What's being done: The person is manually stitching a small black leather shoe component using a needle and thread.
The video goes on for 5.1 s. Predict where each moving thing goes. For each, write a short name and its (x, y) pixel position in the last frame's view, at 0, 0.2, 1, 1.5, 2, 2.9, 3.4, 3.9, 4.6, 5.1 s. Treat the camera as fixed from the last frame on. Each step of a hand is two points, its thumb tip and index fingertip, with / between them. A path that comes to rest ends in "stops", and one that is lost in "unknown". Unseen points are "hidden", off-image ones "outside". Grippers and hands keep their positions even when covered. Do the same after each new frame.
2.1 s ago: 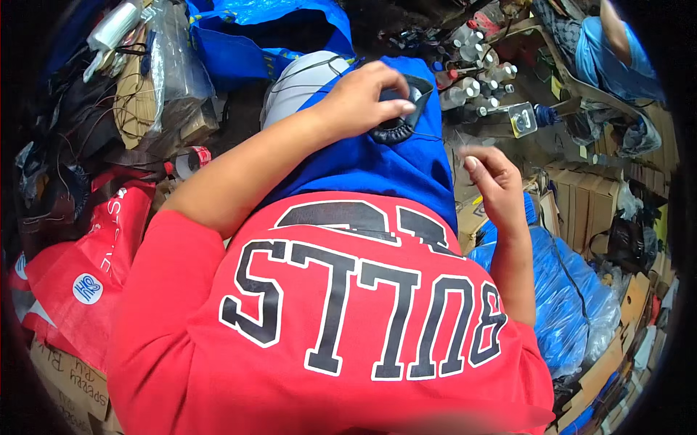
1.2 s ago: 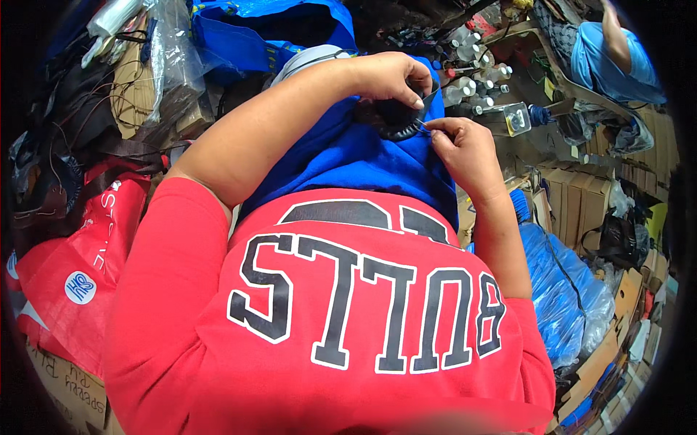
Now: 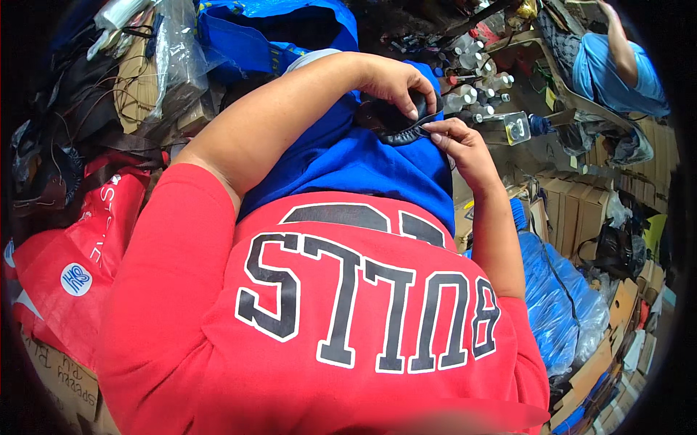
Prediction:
black leather shoe piece: (397, 117) (399, 116) (401, 112) (404, 112) (406, 114) (405, 110) (406, 110) (413, 112) (395, 105) (395, 105)
metal sewing needle: (420, 128) (421, 127) (405, 115) (412, 122) (413, 123) (409, 118) (398, 117) (360, 99) (296, 76) (350, 118)
metal sewing needle: hidden hidden hidden (402, 116) (408, 120) (421, 120) (427, 126) (456, 123) (462, 139) (420, 135)
long black thread: (448, 169) (450, 167) (313, 75) (316, 73) (315, 73) (320, 70) (315, 77) (435, 145) (360, 98) (377, 120)
left hand: (413, 121)/(431, 116) (411, 120)/(431, 115) (373, 108)/(396, 107) (386, 112)/(400, 112) (391, 110)/(404, 112) (401, 123)/(408, 115) (390, 120)/(384, 114) (401, 119)/(404, 116) (286, 74)/(286, 74) (345, 117)/(343, 111)
right hand: (432, 138)/(426, 129) (434, 137)/(425, 128) (423, 149)/(419, 131) (432, 144)/(420, 127) (434, 134)/(420, 123) (424, 136)/(419, 120) (436, 132)/(437, 132) (467, 129)/(469, 129) (473, 143)/(474, 144) (437, 144)/(430, 135)

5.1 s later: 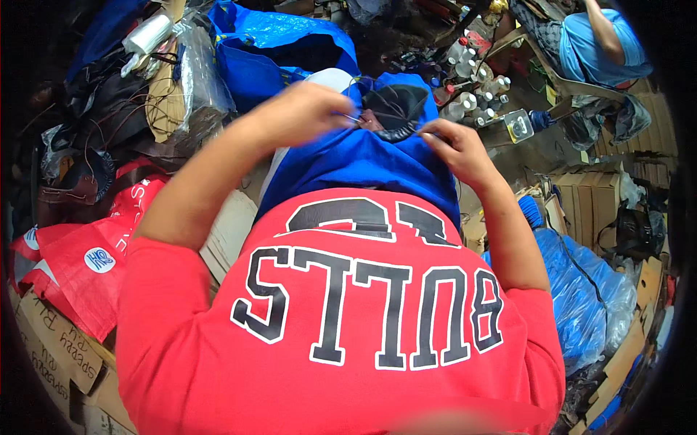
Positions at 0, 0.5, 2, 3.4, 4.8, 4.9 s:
black leather shoe piece: (392, 111) (392, 111) (397, 123) (398, 116) (408, 123) (410, 127)
long black thread: (376, 120) (312, 77) (417, 126) (384, 118) (335, 83) (334, 85)
right hand: (432, 137)/(427, 131) (582, 245)/(588, 243) (425, 137)/(424, 129) (431, 137)/(436, 139) (424, 117)/(440, 119) (420, 126)/(437, 136)

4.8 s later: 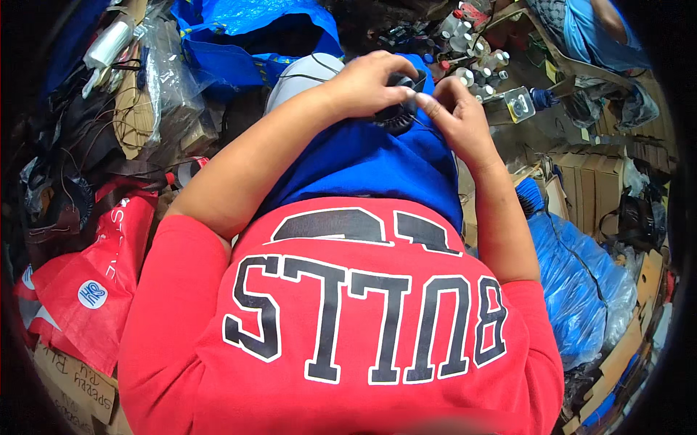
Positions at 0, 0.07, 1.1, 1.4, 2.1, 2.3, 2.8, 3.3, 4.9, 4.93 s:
metal sewing needle: hidden hidden hidden hidden hidden hidden (398, 109) (405, 108) (413, 109) (412, 110)
metal sewing needle: hidden hidden (421, 114) (419, 111) (407, 107) (412, 111) (413, 114) (415, 112) (405, 106) (404, 106)
left hand: (407, 95)/(407, 77) (416, 103)/(416, 82) (408, 103)/(422, 100) (417, 103)/(423, 98) (392, 84)/(408, 78) (371, 93)/(386, 85) (384, 112)/(391, 106) (383, 104)/(394, 100) (401, 108)/(402, 103) (401, 109)/(401, 104)
right hand: (416, 104)/(435, 105) (412, 115)/(431, 124) (439, 127)/(431, 115) (436, 120)/(429, 111) (426, 125)/(422, 110) (424, 133)/(420, 117) (427, 132)/(419, 115) (434, 118)/(421, 110) (419, 111)/(418, 104) (416, 111)/(418, 107)

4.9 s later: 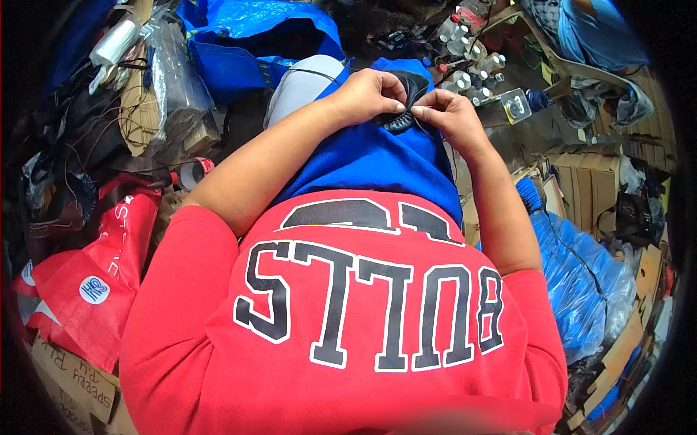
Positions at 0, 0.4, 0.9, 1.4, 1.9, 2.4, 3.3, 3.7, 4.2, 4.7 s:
black leather shoe piece: (404, 102) (402, 100) (403, 99) (389, 98) (389, 98) (389, 98) (389, 98) (392, 107) (397, 107) (397, 110)
metal sewing needle: (412, 110) (426, 111) (433, 104) (463, 118) hidden hidden hidden (421, 106) (416, 113) hidden
metal sewing needle: (404, 107) (396, 103) (353, 89) (311, 79) hidden hidden hidden hidden hidden hidden
long black thread: (316, 74) (311, 74) (316, 73) (361, 93) (390, 109) (310, 65) (372, 97) (431, 107) hidden hidden
left hand: (401, 109)/(401, 105) (390, 105)/(387, 101) (391, 106)/(390, 102) (305, 82)/(307, 81) (365, 117)/(361, 115) unknown
right hand: (416, 111)/(417, 107) (434, 125)/(436, 125) (450, 101)/(451, 96) (472, 120)/(470, 119) (440, 113)/(430, 114) (602, 220)/(606, 213) (461, 113)/(455, 95) (434, 108)/(429, 102) (423, 122)/(421, 113) (428, 115)/(417, 115)

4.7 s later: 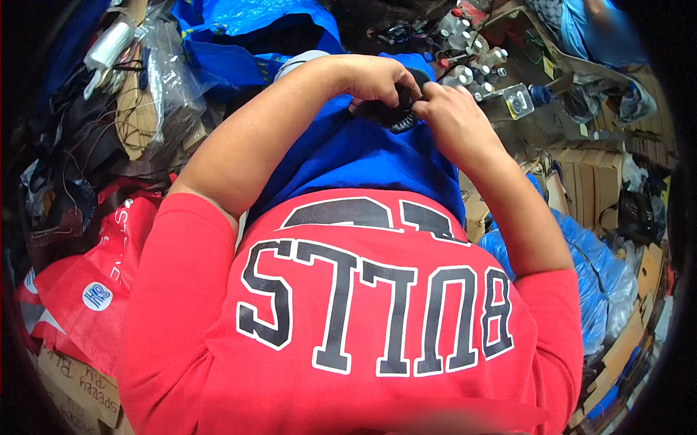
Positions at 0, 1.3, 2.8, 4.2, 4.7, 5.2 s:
black leather shoe piece: (399, 109) (390, 97) (401, 108) (400, 113) (398, 106) (397, 103)
metal sewing needle: hidden (427, 115) (452, 147) (421, 121) (421, 116) (406, 111)
long black thread: hidden (385, 94) (432, 140) (452, 160) (308, 61) (309, 63)
left hand: (396, 109)/(412, 106) (342, 28)/(338, 55) (422, 108)/(416, 96) (411, 110)/(425, 106) (405, 109)/(425, 102) (367, 95)/(392, 89)
right hand: (430, 114)/(419, 114) (476, 99)/(469, 117) (449, 160)/(463, 169) (432, 129)/(426, 122) (432, 126)/(424, 117) (426, 137)/(418, 119)

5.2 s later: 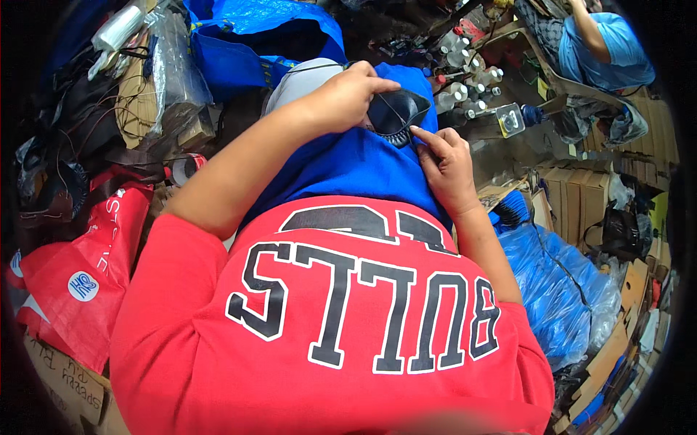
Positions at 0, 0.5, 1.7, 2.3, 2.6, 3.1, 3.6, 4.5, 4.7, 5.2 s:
metal sewing needle: (404, 123) (405, 126) (394, 123) (397, 121) (378, 113) (344, 101) (309, 90) hidden hidden hidden
metal sewing needle: hidden (393, 122) (414, 127) (415, 126) (427, 130) (431, 127) (455, 136) hidden hidden hidden
long black thread: (316, 69) (314, 68) (314, 68) (321, 66) (323, 66) (329, 67) (358, 103) (305, 71) (342, 99) (332, 99)
left hand: (368, 105)/(392, 101) (377, 120)/(386, 119) (382, 125)/(391, 116) (389, 119)/(391, 113) (386, 121)/(389, 116) (394, 122)/(395, 118) (302, 92)/(306, 90) unknown
right hand: (422, 149)/(415, 132) (419, 157)/(413, 135) (421, 143)/(415, 123) (421, 130)/(425, 130) (431, 142)/(434, 143) (447, 128)/(449, 124) (466, 139)/(467, 138) (564, 229)/(569, 227) (500, 175)/(504, 156) (485, 156)/(483, 165)

